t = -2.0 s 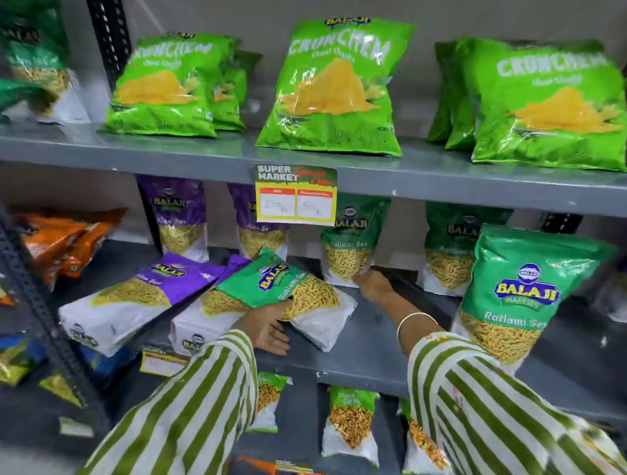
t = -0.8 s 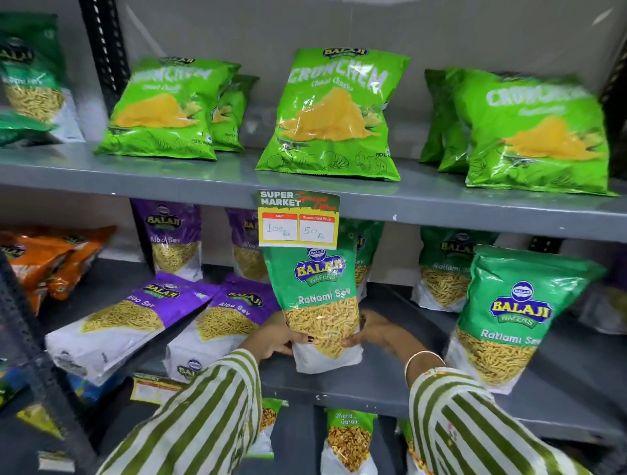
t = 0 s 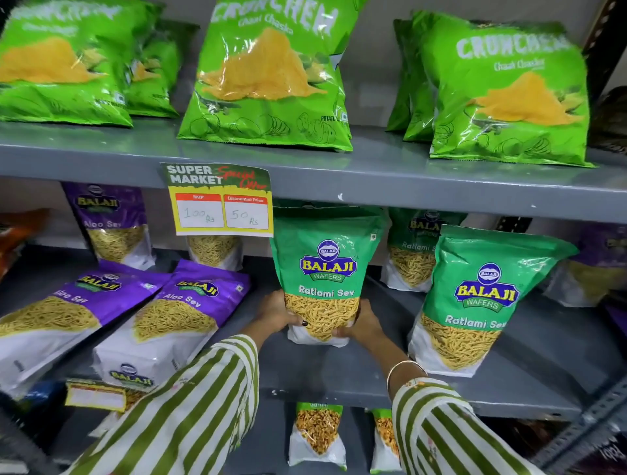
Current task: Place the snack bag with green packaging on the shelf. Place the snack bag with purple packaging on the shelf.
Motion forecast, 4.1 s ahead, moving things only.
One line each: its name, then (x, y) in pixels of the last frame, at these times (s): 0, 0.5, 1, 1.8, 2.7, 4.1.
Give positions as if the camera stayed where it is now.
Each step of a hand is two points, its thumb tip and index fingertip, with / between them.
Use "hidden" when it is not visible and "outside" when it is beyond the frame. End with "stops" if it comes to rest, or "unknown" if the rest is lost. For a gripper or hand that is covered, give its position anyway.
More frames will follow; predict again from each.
green Balaji Ratlami Sev bag: (325, 278) (334, 276) (344, 281) stops
purple Balaji Aloo Sev bag: (174, 321) (177, 322) (147, 324) (184, 272) (208, 278) (210, 277)
purple Balaji Aloo Sev bag: (61, 321) (61, 321) (61, 321) (61, 321) (61, 321) (51, 270)
left hand: (302, 322)/(294, 300) (183, 303)/(170, 301) (143, 333)/(134, 339) (169, 329)/(161, 303) (161, 321)/(148, 287) (21, 324)/(8, 308)
right hand: (332, 332)/(354, 311) (277, 329)/(289, 344) (166, 338)/(168, 351) (192, 333)/(221, 308) (212, 342)/(226, 344) (41, 316)/(61, 303)

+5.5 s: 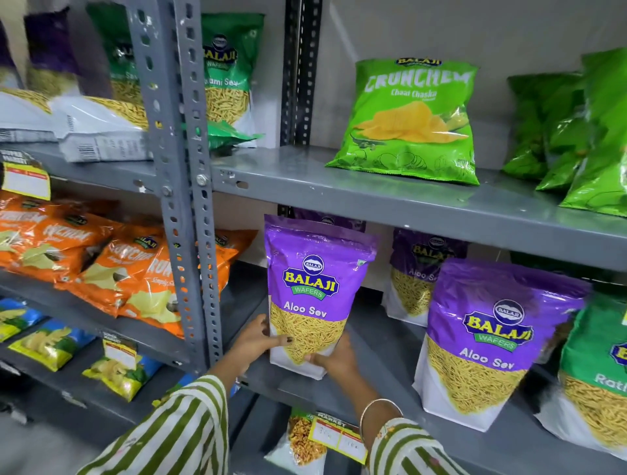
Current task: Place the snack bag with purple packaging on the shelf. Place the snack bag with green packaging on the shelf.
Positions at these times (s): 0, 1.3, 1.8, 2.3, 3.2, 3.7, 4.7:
green Balaji Ratlami Sev bag: (600, 377) (600, 377) (600, 377) (600, 377) (600, 377) (600, 377) (602, 362)
purple Balaji Aloo Sev bag: (488, 343) (488, 343) (487, 342) (475, 341) (443, 343) (436, 338) (443, 338)
purple Balaji Aloo Sev bag: (310, 297) (301, 294) stops
left hand: (289, 335)/(280, 315) (282, 322)/(273, 327) (396, 364)/(348, 336) (462, 389)/(430, 359) (399, 260)/(396, 266) (417, 366)/(398, 360) (519, 413)/(482, 362)
right hand: (293, 354)/(322, 328) (297, 352)/(324, 334) (437, 422)/(458, 433) (467, 390)/(481, 367) (505, 278)/(518, 275) (445, 375)/(452, 361) (585, 417)/(622, 434)

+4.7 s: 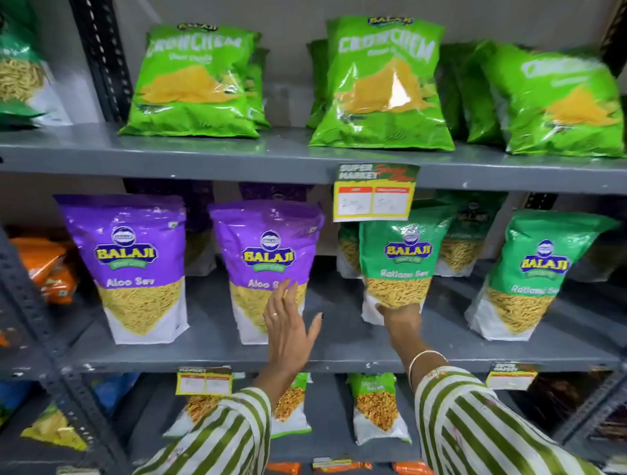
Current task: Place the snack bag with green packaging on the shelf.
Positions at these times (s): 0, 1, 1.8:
green Balaji Ratlami Sev bag: (401, 264) (367, 280) (377, 280)
left hand: (318, 310)/(292, 281) (380, 311)/(359, 298) (371, 261)/(348, 263)
right hand: (377, 302)/(403, 307) (394, 318)/(406, 306) (424, 250)/(424, 254)

